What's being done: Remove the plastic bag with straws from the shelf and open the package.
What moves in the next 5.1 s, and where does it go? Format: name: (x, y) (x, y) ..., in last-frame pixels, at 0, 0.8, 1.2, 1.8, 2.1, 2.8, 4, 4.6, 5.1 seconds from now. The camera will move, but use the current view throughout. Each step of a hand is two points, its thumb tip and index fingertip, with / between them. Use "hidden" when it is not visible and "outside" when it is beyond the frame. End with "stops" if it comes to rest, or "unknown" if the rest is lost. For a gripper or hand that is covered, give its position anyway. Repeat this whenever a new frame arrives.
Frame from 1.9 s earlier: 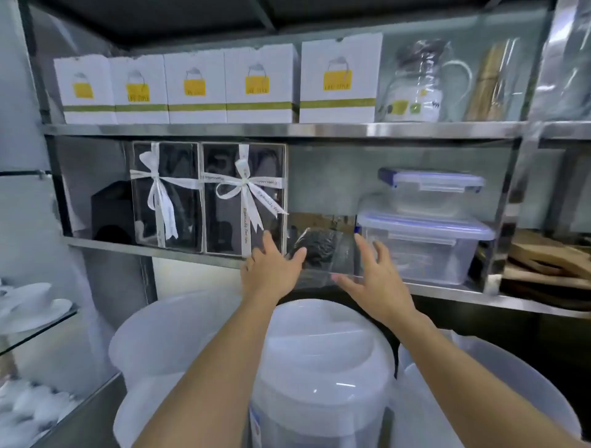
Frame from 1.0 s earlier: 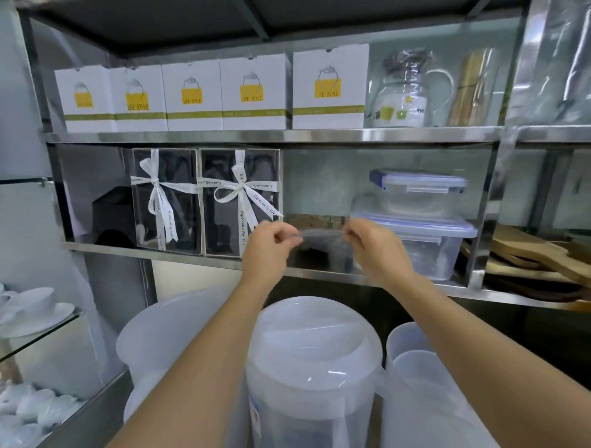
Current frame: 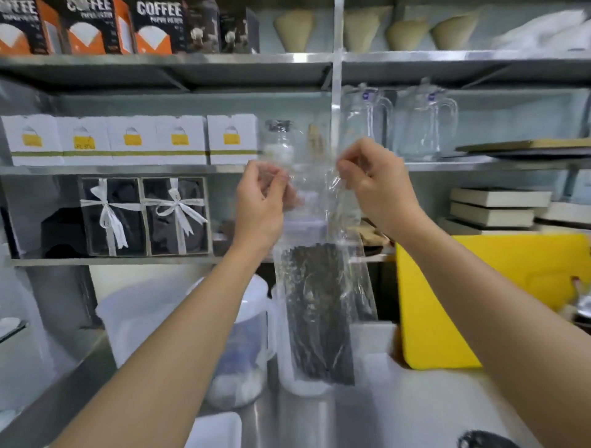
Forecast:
clear plastic bag: (321, 268) (564, 294) outside outside outside outside outside outside outside
bundle of black straws: (319, 312) (548, 351) (579, 401) outside outside outside outside outside outside
left hand: (282, 170)/(282, 174) (531, 215)/(545, 222) (551, 311)/(565, 316) outside outside outside outside outside outside
right hand: (342, 160)/(340, 165) outside outside outside outside outside outside outside outside

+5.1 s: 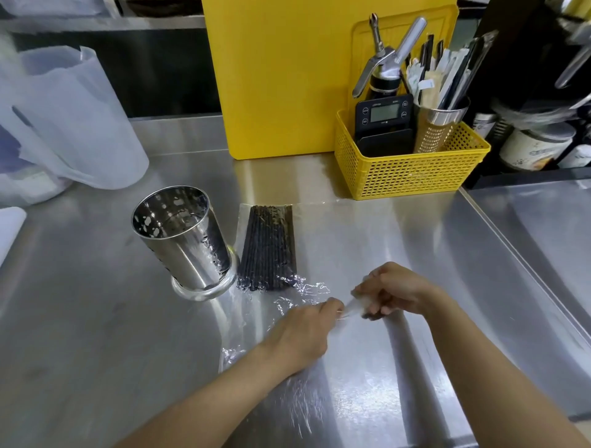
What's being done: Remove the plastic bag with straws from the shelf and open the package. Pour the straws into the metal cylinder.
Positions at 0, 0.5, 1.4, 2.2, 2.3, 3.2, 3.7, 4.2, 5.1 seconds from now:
clear plastic bag: (309, 282) (301, 266) (274, 176) (253, 201) (255, 196) (229, 126) (239, 64) (213, 61) (222, 102)
bundle of black straws: (268, 248) (267, 242) (307, 215) (305, 204) (309, 199) (259, 189) (277, 157) (274, 156) (298, 171)
left hand: (322, 315)/(336, 303) (323, 283)/(307, 293) (240, 74)/(239, 83) (280, 152)/(244, 67) (263, 148)/(247, 100) outside outside (103, 34)/(100, 34) (124, 131)/(103, 135)
right hand: (356, 294)/(359, 299) (356, 258)/(349, 229) (332, 118)/(337, 127) (307, 85)/(307, 93) (309, 82)/(310, 89) (322, 125)/(322, 113) (346, 102)/(341, 104) (345, 74)/(347, 75) (346, 56)/(349, 60)

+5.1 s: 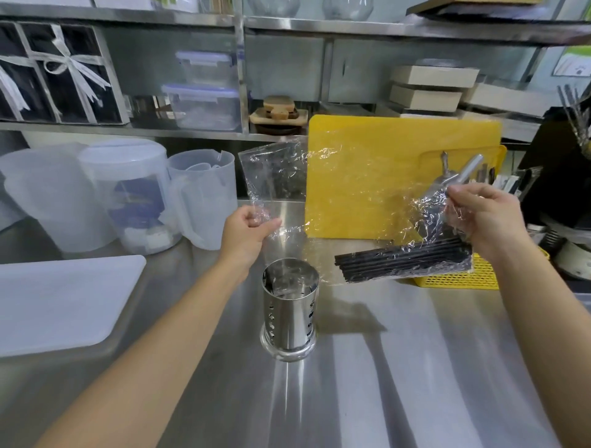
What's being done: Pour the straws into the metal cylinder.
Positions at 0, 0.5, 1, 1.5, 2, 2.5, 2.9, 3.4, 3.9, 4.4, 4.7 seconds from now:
clear plastic bag: (356, 208) (354, 207) (348, 204) (343, 199) (345, 194) (341, 191) (331, 182) (324, 188) (310, 189) (313, 199) (297, 194)
bundle of black straws: (403, 260) (394, 256) (390, 258) (385, 245) (373, 246) (364, 242) (362, 232) (356, 229) (346, 233) (342, 236) (338, 230)
left hand: (282, 218)/(266, 219) (272, 220)/(266, 230) (269, 227)/(260, 242) (258, 230)/(258, 237) (255, 237)/(258, 243) (246, 241)/(250, 249) (244, 245)/(244, 248) (246, 252)/(248, 257) (235, 240)/(200, 240) (294, 142)/(274, 107) (272, 128)/(272, 127)
right hand: (447, 190)/(452, 194) (443, 185)/(451, 187) (436, 186)/(444, 189) (413, 162)/(424, 165) (401, 159)/(411, 162) (388, 150)/(399, 155) (374, 138)/(385, 145) (348, 124)/(356, 127) (331, 135)/(340, 137) (322, 136)/(330, 137) (328, 133)/(340, 136)

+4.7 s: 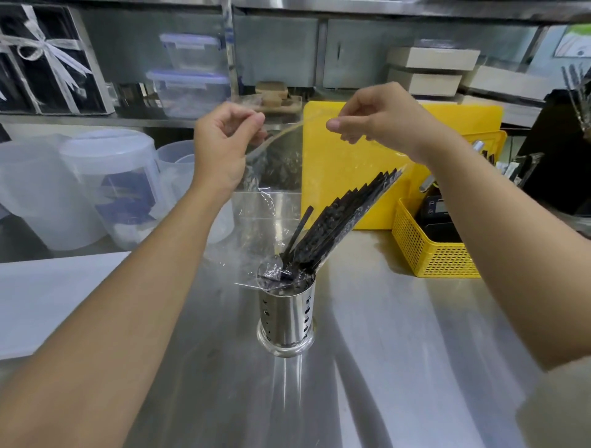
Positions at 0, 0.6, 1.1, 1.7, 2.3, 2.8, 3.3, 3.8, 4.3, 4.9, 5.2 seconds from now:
clear plastic bag: (291, 189) (293, 177) (266, 178) (251, 175) (252, 118) (260, 93) (385, 152) (451, 308) (414, 386) (399, 351) (399, 351)
bundle of black straws: (334, 224) (334, 218) (295, 260) (290, 266) stops
left hand: (261, 119)/(262, 117) (245, 96)/(245, 105) (199, 91)/(199, 100) (191, 80)/(192, 82) (179, 56)/(170, 56) (164, 48)/(159, 50) (300, 90)/(295, 94) (382, 227)/(371, 217) (345, 302)/(327, 292) (339, 235)/(338, 235) (266, 212)/(269, 216)
right hand: (322, 123)/(335, 126) (378, 129)/(377, 133) (353, 101)/(360, 102) (333, 93)/(342, 100) (346, 10)/(354, 21) (337, 80)/(339, 80) (456, 136)/(459, 138) (504, 271)/(509, 274) (448, 335)/(453, 338) (387, 265)/(390, 259) (311, 258)/(320, 248)

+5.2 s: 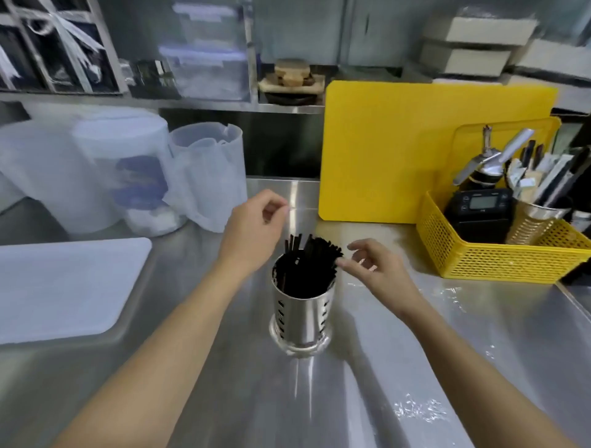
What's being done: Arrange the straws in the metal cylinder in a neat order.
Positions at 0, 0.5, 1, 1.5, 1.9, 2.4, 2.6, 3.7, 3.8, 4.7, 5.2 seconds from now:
bundle of black straws: (307, 266) (299, 261) (285, 252) (282, 243) (270, 239) stops
perforated metal cylinder: (303, 309) (297, 309) (290, 303) (289, 298) stops
handful of black straws: hidden hidden hidden hidden (330, 248) (320, 165) (301, 190) (285, 241) (286, 242) (258, 231) (256, 202)
left hand: (287, 206)/(290, 210) (282, 216)/(284, 223) (284, 218)/(287, 244) (275, 216)/(284, 230) (270, 212)/(277, 223) (322, 166)/(327, 159) (325, 180)/(323, 187) (304, 224)/(318, 225) (304, 228)/(319, 228) (273, 198)/(275, 207) (267, 170)/(274, 171)
right hand: (334, 259)/(344, 247) (303, 297)/(328, 236) (311, 267)/(309, 253) (315, 244)/(326, 256) (324, 230)/(333, 241) (332, 98)/(338, 111) (298, 123)/(313, 137) (292, 203)/(289, 204) (293, 203)/(289, 206) (374, 138)/(375, 147) (277, 209)/(282, 217)

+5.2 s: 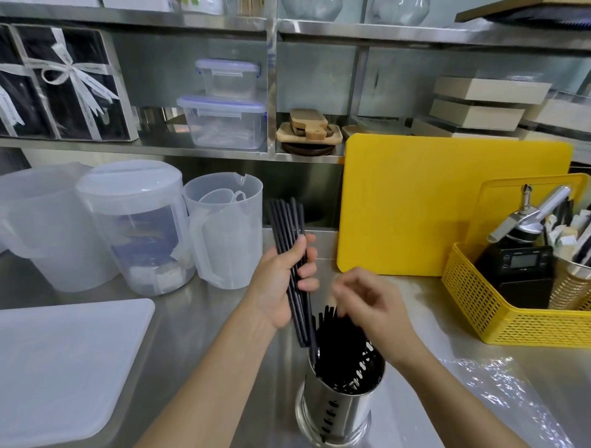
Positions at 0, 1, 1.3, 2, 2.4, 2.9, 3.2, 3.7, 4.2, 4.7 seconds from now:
handful of black straws: (295, 275) (339, 327) (338, 332) (307, 297) (302, 272) (382, 327) hidden hidden hidden hidden
left hand: (308, 238)/(317, 239) (360, 301)/(371, 317) (359, 312)/(379, 309) (308, 240)/(327, 258) (313, 229)/(308, 252) (408, 377)/(395, 357) (329, 267)/(333, 266) (344, 331)/(339, 315) (346, 325)/(354, 323) (339, 317)/(347, 319)
right hand: (327, 290)/(333, 300) (336, 270)/(335, 268) (349, 258)/(359, 254) (337, 292)/(346, 291) (351, 258)/(356, 268) (357, 276)/(365, 281) (357, 315)/(362, 317) (399, 275)/(392, 289) (387, 291)/(383, 307) (391, 291)/(384, 306)

